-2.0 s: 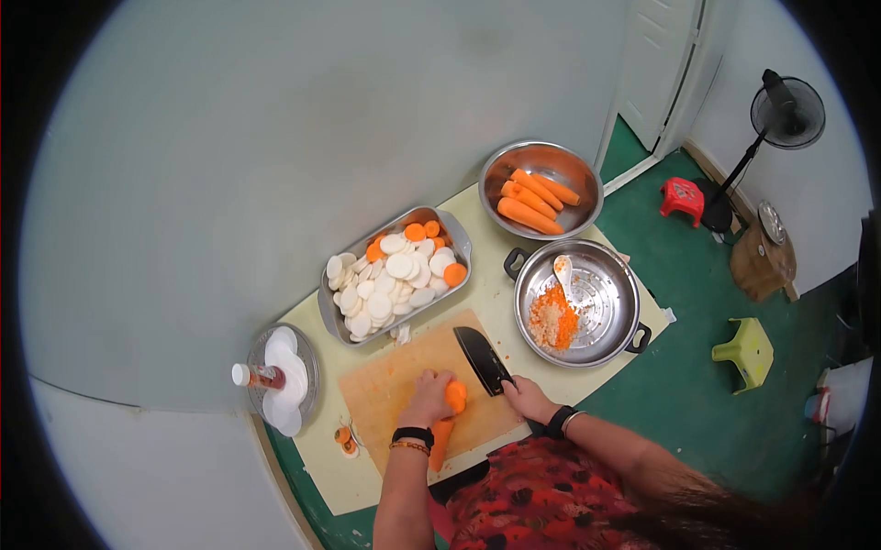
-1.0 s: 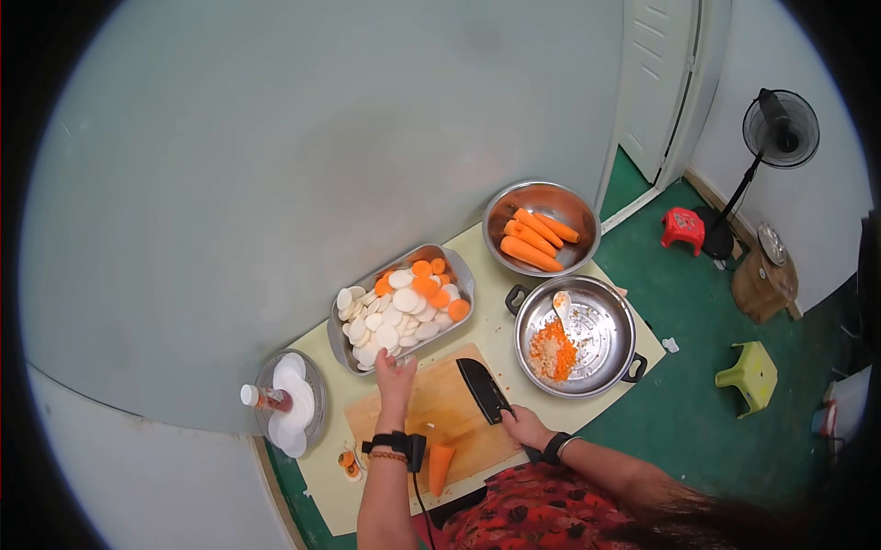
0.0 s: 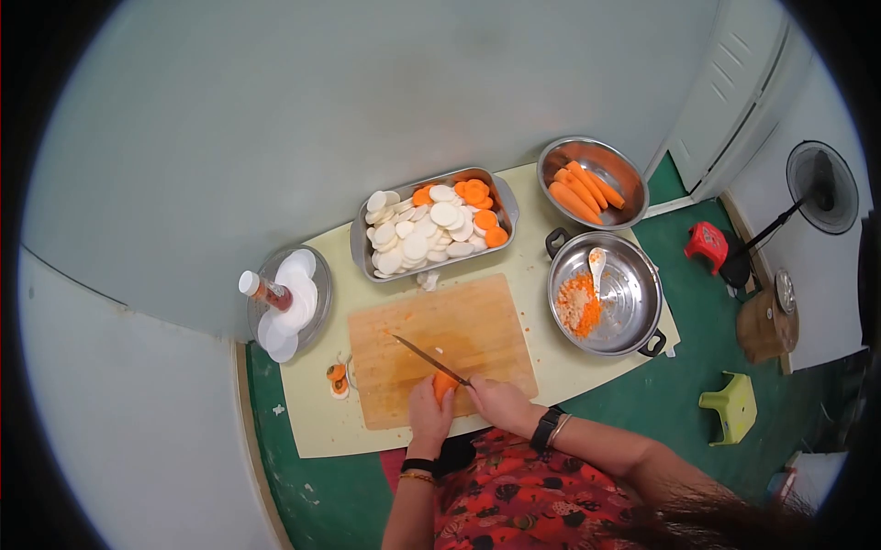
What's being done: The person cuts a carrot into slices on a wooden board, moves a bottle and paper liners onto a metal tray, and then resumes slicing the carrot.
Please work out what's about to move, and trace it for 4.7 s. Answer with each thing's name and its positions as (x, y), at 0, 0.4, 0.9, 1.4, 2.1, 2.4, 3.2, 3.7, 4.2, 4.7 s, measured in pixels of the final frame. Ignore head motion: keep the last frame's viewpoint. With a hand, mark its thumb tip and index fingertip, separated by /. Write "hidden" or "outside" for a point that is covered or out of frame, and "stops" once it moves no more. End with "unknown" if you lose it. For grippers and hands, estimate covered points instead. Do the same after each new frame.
right hand: (469, 390)/(478, 388) (469, 391)/(478, 390) (469, 394)/(477, 392) (486, 403)/(492, 402) (481, 400)/(482, 395) (469, 395)/(472, 392) (474, 396)/(479, 394) stops

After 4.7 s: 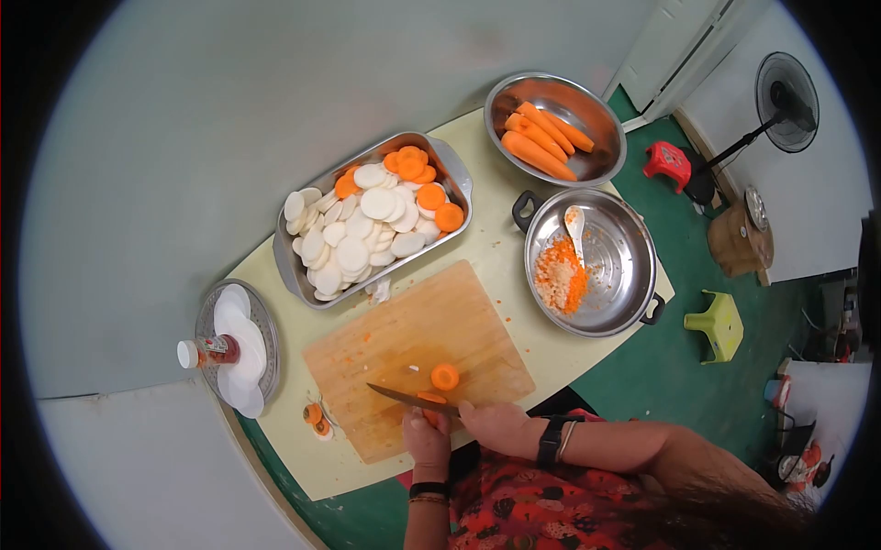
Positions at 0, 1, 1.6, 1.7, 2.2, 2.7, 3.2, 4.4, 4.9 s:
black kitchen knife: (420, 403) (437, 396) (444, 390) (445, 389) (438, 398) (444, 385) (486, 353) stops
partly sliced carrot: (431, 415) (429, 410) (428, 410) (428, 410) (427, 414) (425, 410) (431, 416) (433, 433) (433, 433)
small pile of carrot slices: (445, 377) (445, 377) (445, 377) (445, 377) (445, 377) (445, 377) (445, 377) (413, 274) (427, 222)
left hand: (442, 413)/(421, 404) (441, 409)/(414, 403) (439, 410)/(411, 405) (439, 410)/(411, 405) (438, 411)/(412, 405) (439, 410)/(413, 403) (447, 412)/(411, 403) (417, 294)/(388, 274) (433, 416)/(392, 392)
right hand: (473, 423)/(476, 417) (474, 407)/(482, 402) (481, 400)/(491, 394) (481, 400)/(491, 392) (490, 410)/(489, 403) (493, 404)/(493, 398) (515, 377)/(522, 370) stops

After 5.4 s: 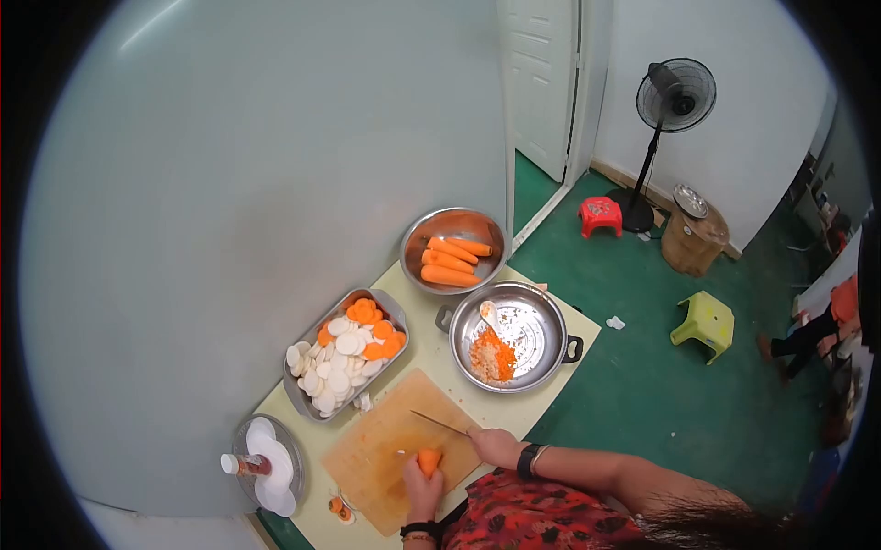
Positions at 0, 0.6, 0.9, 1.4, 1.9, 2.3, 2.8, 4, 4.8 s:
black kitchen knife: (445, 425) (426, 436) (416, 445) (419, 447) (423, 447) (428, 448) (413, 441) (423, 448) (418, 450)
right hand: (471, 441)/(476, 438) (454, 451)/(461, 448) (448, 461)/(453, 455) (455, 462)/(458, 459) (462, 465)/(461, 461) (463, 465)/(464, 462) (444, 454)/(447, 451) (463, 465)/(462, 462) (457, 463)/(458, 461)

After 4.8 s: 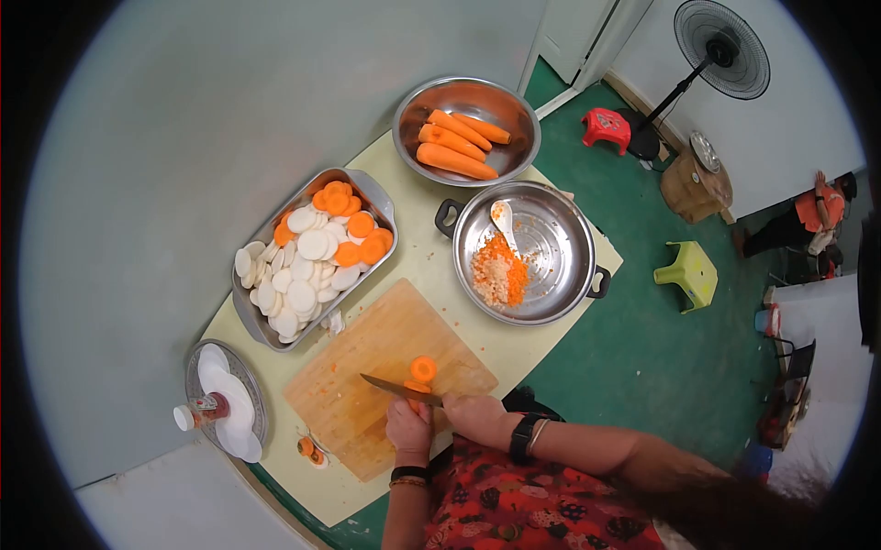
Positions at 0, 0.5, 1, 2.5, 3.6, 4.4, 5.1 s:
right hand: (455, 412)/(456, 408) (439, 398)/(443, 393) (448, 415)/(449, 408) (447, 415)/(453, 409) (450, 413)/(452, 407) (433, 404)/(439, 397) (438, 415)/(447, 410)

